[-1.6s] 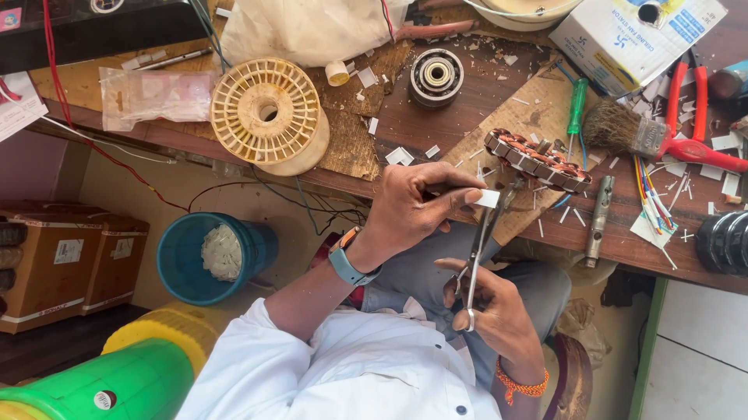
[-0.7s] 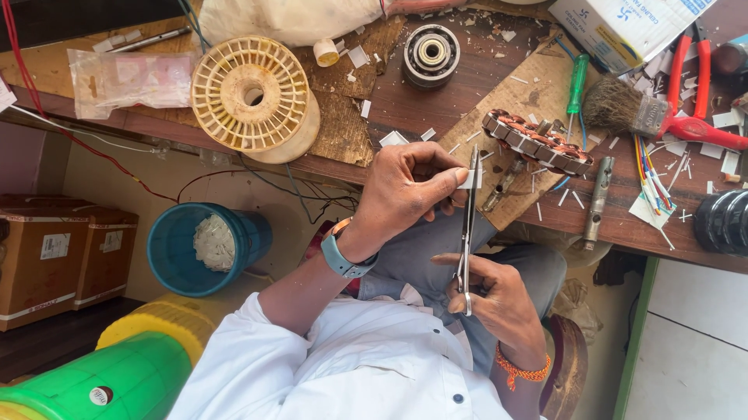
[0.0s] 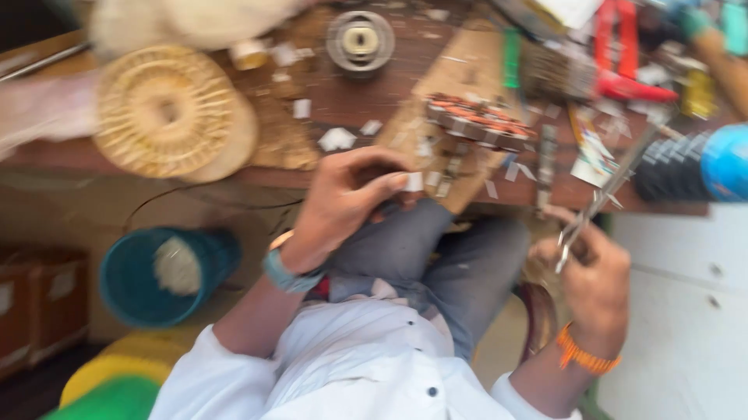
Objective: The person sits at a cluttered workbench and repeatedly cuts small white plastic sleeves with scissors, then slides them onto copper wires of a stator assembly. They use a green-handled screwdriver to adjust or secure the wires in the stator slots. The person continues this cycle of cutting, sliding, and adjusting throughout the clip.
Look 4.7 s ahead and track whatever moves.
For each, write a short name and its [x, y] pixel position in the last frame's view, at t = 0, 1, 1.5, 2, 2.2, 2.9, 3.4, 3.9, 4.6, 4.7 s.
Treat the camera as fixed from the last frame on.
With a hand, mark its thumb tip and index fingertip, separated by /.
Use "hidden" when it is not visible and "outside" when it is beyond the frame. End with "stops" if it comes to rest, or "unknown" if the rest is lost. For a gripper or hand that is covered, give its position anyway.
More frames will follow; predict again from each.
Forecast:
metal scissors: [602, 196] [567, 104] stops
small white plastic sleeve: [413, 182] [398, 194] [431, 209] [436, 208] [433, 201] [435, 185] [459, 178] [461, 182] [430, 215] [431, 209]
left hand: [403, 178]/[412, 171] [389, 191]/[395, 192] [421, 210]/[419, 205] [428, 206]/[432, 200] [427, 199]/[430, 194] [420, 189]/[425, 178] [442, 186]/[449, 165] [446, 192]/[459, 174] [427, 213]/[427, 210] [426, 210]/[426, 206]
right hand: [543, 250]/[549, 214] [601, 133]/[615, 118] [443, 221]/[452, 196] [437, 213]/[446, 207] [432, 205]/[445, 200] [436, 189]/[444, 177] [463, 186]/[463, 173] [465, 184]/[474, 182] [428, 214]/[441, 208] [432, 211]/[440, 203]

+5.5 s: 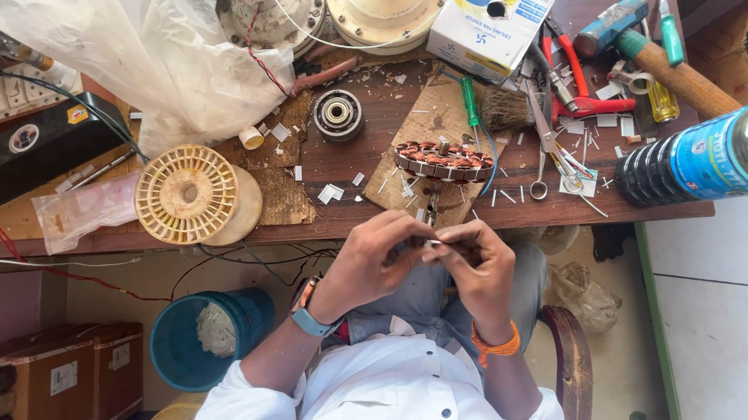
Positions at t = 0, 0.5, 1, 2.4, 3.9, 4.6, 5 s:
small white plastic sleeve: [434, 243] [451, 252] [535, 228] [462, 182] [463, 148] [455, 158] [452, 166]
left hand: [434, 255]/[432, 233] [432, 261]/[447, 243] [432, 182]/[466, 147] [446, 167]/[455, 110] [455, 161]/[462, 128] [447, 167]/[457, 138] [448, 174]/[458, 141]
right hand: [440, 246]/[443, 241] [461, 249]/[456, 246] [536, 235]/[539, 226] [465, 178]/[475, 175] [471, 150]/[473, 139] [462, 157]/[466, 147] [462, 171]/[462, 159]

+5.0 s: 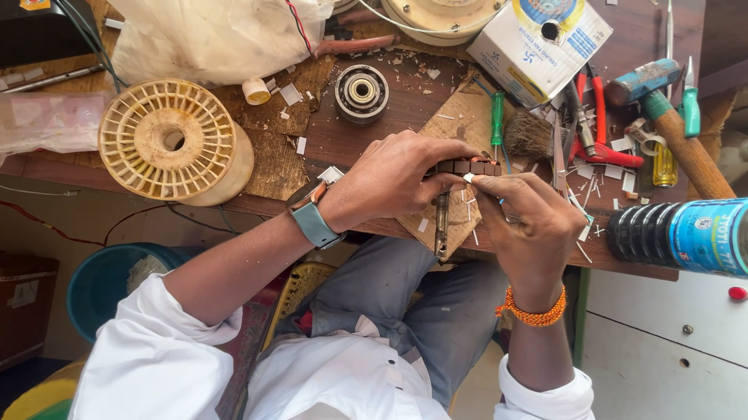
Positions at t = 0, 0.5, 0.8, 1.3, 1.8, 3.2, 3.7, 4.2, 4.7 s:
copper-wound stator with shaft: [458, 168] [469, 170] [451, 199] [450, 200] [453, 200] [459, 208] [462, 207] stops
green-handled screwdriver: [497, 125] [497, 125] [497, 125] [497, 125] [497, 125] [500, 120] [605, 185] [548, 279] [526, 270]
left hand: [460, 184]/[478, 153] [473, 184]/[485, 153] [442, 216]/[479, 181] [444, 222]/[443, 182] [451, 228]/[449, 192] [450, 236]/[476, 169] [452, 238]/[472, 204] [459, 241]/[475, 210] [462, 241]/[485, 215]
right hand: [477, 185]/[482, 174] [486, 183]/[484, 173] [453, 209]/[490, 185] [448, 223]/[469, 191] [457, 220]/[470, 197] [504, 136]/[515, 92] [595, 164]/[603, 158] [526, 268]/[553, 254] [496, 250]/[510, 233]

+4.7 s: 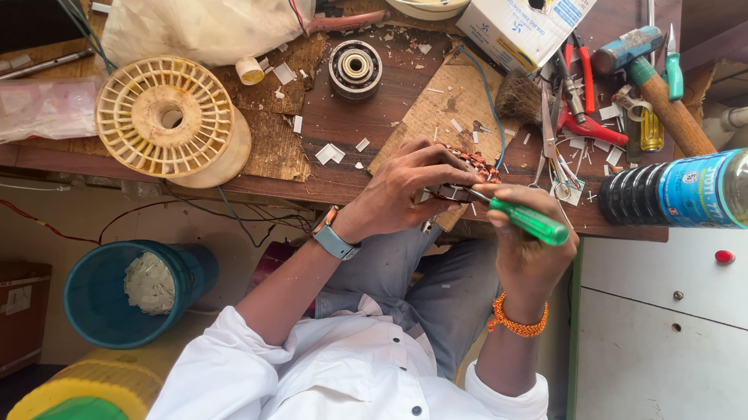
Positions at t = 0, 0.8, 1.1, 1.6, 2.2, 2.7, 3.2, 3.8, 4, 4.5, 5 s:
copper-wound stator with shaft: [458, 174] [461, 174] [461, 174] [458, 173] [458, 178] [466, 170] [447, 123] [450, 125] [452, 125] [446, 123] [453, 121]
green-handled screwdriver: [520, 217] [533, 246] [530, 247] [518, 242] [495, 269] [556, 144] [469, 132] stops
left hand: [456, 208]/[477, 179] [459, 209]/[478, 172] [462, 213]/[476, 170] [464, 208]/[474, 176] [463, 209]/[478, 183] [447, 183]/[473, 158] [440, 144]/[447, 105] [446, 145]/[469, 103] [438, 146]/[470, 115] [442, 143]/[461, 100] [442, 157]/[454, 119]
right hand: [490, 208]/[503, 192] [514, 241]/[517, 218] [513, 245]/[515, 220] [501, 239]/[502, 217] [478, 257]/[481, 234] [531, 142]/[531, 141] [521, 150]/[520, 143] [461, 158]/[465, 139] [470, 153]/[466, 147] [469, 156]/[467, 140] [460, 164]/[467, 150]

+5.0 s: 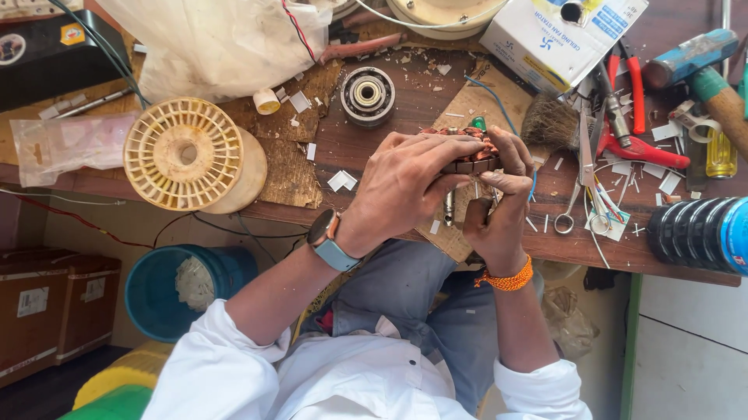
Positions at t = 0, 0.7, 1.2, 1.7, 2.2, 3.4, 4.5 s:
metal scissors: [586, 169] [586, 169] [586, 169] [586, 169] hidden [601, 277] [463, 297]
small white plastic sleeve: [338, 181] [338, 181] [329, 192] [340, 218] [318, 236] [414, 246] [449, 248]
small white plastic sleeve: [347, 181] [347, 181] [340, 185] [363, 214] stops
left hand: [461, 183]/[474, 144] [343, 178]/[344, 154] [345, 212]/[334, 180] [339, 222]/[344, 212] [315, 223]/[309, 224] [413, 242]/[420, 229] [451, 229]/[455, 229]
right hand: [484, 188]/[490, 176] [503, 167]/[508, 155] [508, 158]/[520, 155] [510, 159]/[521, 154] [556, 201]/[550, 191] [516, 301]/[535, 275] [437, 346]/[434, 317]

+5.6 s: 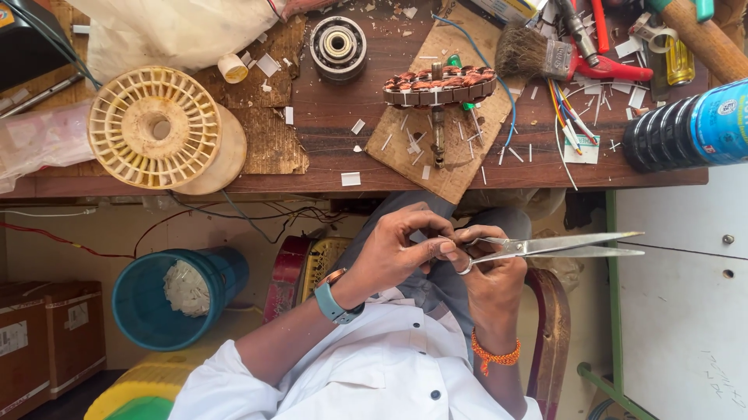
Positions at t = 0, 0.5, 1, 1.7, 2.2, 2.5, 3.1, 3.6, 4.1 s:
metal scissors: [532, 247] [549, 241] [432, 248] [435, 236] [464, 220] [438, 239] [431, 238] [433, 238] [569, 176]
small white plastic sleeve: [453, 247] [459, 235] [426, 203] [426, 193] [422, 179] [426, 196] [425, 194] [423, 193] [407, 188]
left hand: [447, 245]/[451, 239] [451, 237]/[456, 221] [423, 195]/[426, 192] [421, 184]/[425, 185] [417, 176]/[426, 154] [416, 189]/[423, 181] [419, 190]/[424, 190] [417, 186]/[420, 191] [397, 188]/[401, 188]
right hand: [449, 250]/[462, 238] [458, 245]/[473, 228] [416, 322]/[400, 275] [416, 309]/[413, 287] [427, 291]/[423, 252] [414, 313]/[408, 269] [412, 319]/[405, 280] [416, 310]/[415, 288] [542, 229]/[541, 200]

